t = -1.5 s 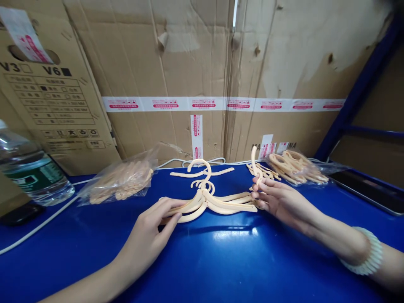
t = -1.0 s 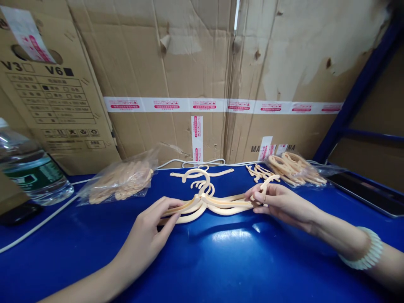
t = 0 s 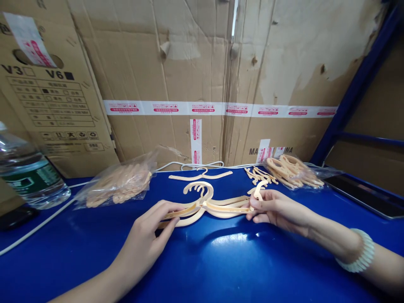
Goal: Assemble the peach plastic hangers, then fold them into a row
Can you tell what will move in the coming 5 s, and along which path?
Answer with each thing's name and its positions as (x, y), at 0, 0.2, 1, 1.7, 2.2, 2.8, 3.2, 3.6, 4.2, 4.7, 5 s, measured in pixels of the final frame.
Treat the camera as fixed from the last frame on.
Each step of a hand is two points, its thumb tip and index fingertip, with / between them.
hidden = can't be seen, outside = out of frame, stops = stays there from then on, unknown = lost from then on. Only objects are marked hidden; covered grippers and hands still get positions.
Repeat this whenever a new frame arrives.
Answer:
peach plastic hanger: (203, 203) (203, 203) (193, 182) (204, 213) (206, 206) stops
peach hanger end piece: (258, 190) (261, 188) (261, 184) (265, 212) (261, 203) (261, 203) (260, 208) (261, 207) (264, 204) stops
left hand: (178, 216)/(187, 212) (179, 215)/(187, 210) (170, 208)/(176, 204) (170, 224)/(170, 233) (168, 221)/(179, 219) (170, 221)/(178, 221) (168, 217)/(175, 219) (170, 218)/(176, 220) (172, 220)/(178, 220) (168, 220)/(172, 226) (163, 213)/(157, 228)
right hand: (248, 203)/(253, 206) (247, 201)/(252, 203) (269, 182)/(265, 180) (266, 208)/(268, 208) (263, 199)/(267, 200) (261, 198)/(265, 200) (254, 200)/(255, 206) (252, 217)/(255, 216) (253, 210)/(258, 214) (262, 185)/(274, 199) (274, 168)/(288, 189)

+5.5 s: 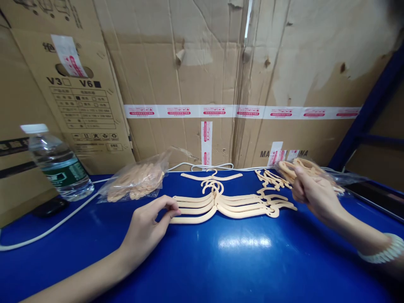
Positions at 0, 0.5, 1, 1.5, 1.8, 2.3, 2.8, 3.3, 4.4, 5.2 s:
peach plastic hanger: (212, 177) (212, 177) (212, 177) (212, 177) (212, 177) (214, 177) (217, 168) (217, 199) (220, 212) (216, 198)
peach hanger end piece: hidden hidden hidden hidden hidden (267, 173) (287, 152) (282, 187) (275, 198) (287, 185)
left hand: (176, 206)/(178, 212) (174, 202)/(180, 201) (175, 205)/(181, 206) (178, 200)/(187, 192) (192, 185)/(197, 183) (202, 180)/(202, 175) (199, 174)/(199, 174) (195, 224)/(207, 216) (196, 226)/(209, 218) (196, 224)/(206, 214)
right hand: (295, 165)/(306, 194) (303, 162)/(305, 194) (303, 162)/(306, 195) (293, 163)/(285, 173) (275, 167)/(273, 168) (263, 176)/(264, 174) (273, 165)/(282, 164) (277, 205)/(277, 202) (270, 209)/(273, 213) (282, 193)/(276, 192)

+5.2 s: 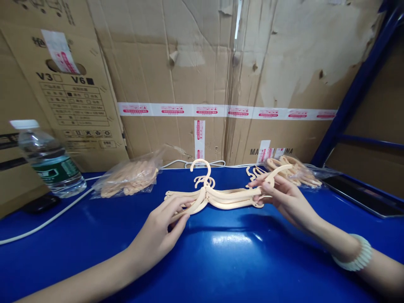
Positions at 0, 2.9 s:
peach plastic hanger: (206, 189) (208, 204)
peach hanger end piece: (270, 178) (269, 194)
left hand: (187, 213)/(196, 204) (185, 216)/(191, 216)
right hand: (262, 183)/(259, 183) (240, 166)/(238, 162)

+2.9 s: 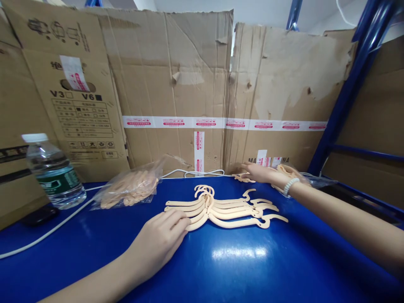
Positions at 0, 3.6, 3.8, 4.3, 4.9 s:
peach plastic hanger: (208, 215) (213, 203) stops
peach hanger end piece: hidden hidden (253, 179) (255, 176) (203, 220)
left hand: (186, 227)/(191, 228) (220, 297)/(230, 279) (212, 279)/(230, 265) (206, 266)/(221, 264) (214, 224)/(209, 233)
right hand: (239, 176)/(236, 172) (257, 176)/(255, 178) (251, 180)/(250, 182) (252, 176)/(252, 178) (210, 230)/(213, 227)

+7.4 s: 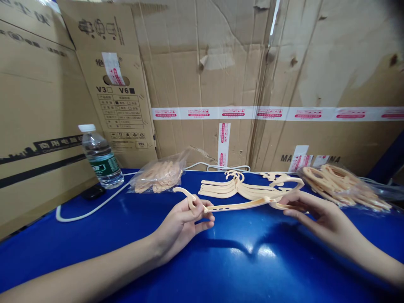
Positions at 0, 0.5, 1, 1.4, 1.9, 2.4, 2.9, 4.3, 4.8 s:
peach plastic hanger: (268, 199) (262, 214) (256, 197) (260, 182) (247, 215) (245, 209) (245, 204) stops
peach hanger end piece: hidden hidden hidden hidden hidden (345, 230) (318, 216) stops
peach hanger end piece: (191, 199) (189, 202) (183, 200) (192, 184) (178, 226) (181, 219) (185, 210) stops
left hand: (209, 204)/(202, 210) (208, 208)/(201, 212) (206, 205)/(194, 209) (221, 246)/(226, 242) outside/(240, 254) (233, 289)/(239, 242) (230, 281)/(242, 249) unknown
right hand: (285, 209)/(282, 206) (285, 217)/(281, 215) (282, 221)/(277, 217) (284, 208)/(279, 206) (278, 232)/(280, 239) (276, 220)/(276, 226) (299, 194)/(296, 194) (304, 217)/(309, 218) (304, 216)/(308, 218)

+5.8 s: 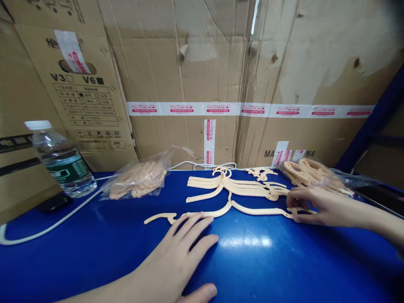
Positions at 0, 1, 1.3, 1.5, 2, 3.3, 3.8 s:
peach hanger end piece: hidden hidden hidden hidden (266, 177) (278, 166) (234, 223)
left hand: (212, 287)/(220, 242) (210, 290)/(225, 250) (211, 294)/(225, 254) (211, 292)/(228, 254) (211, 287)/(234, 260) (212, 287)/(234, 261) outside/(237, 253)
right hand: (292, 217)/(295, 214) (293, 214)/(294, 212) (293, 215)/(293, 212) (291, 210)/(293, 210) (273, 179)/(271, 182) (279, 168)/(280, 168) (251, 249)/(250, 255)

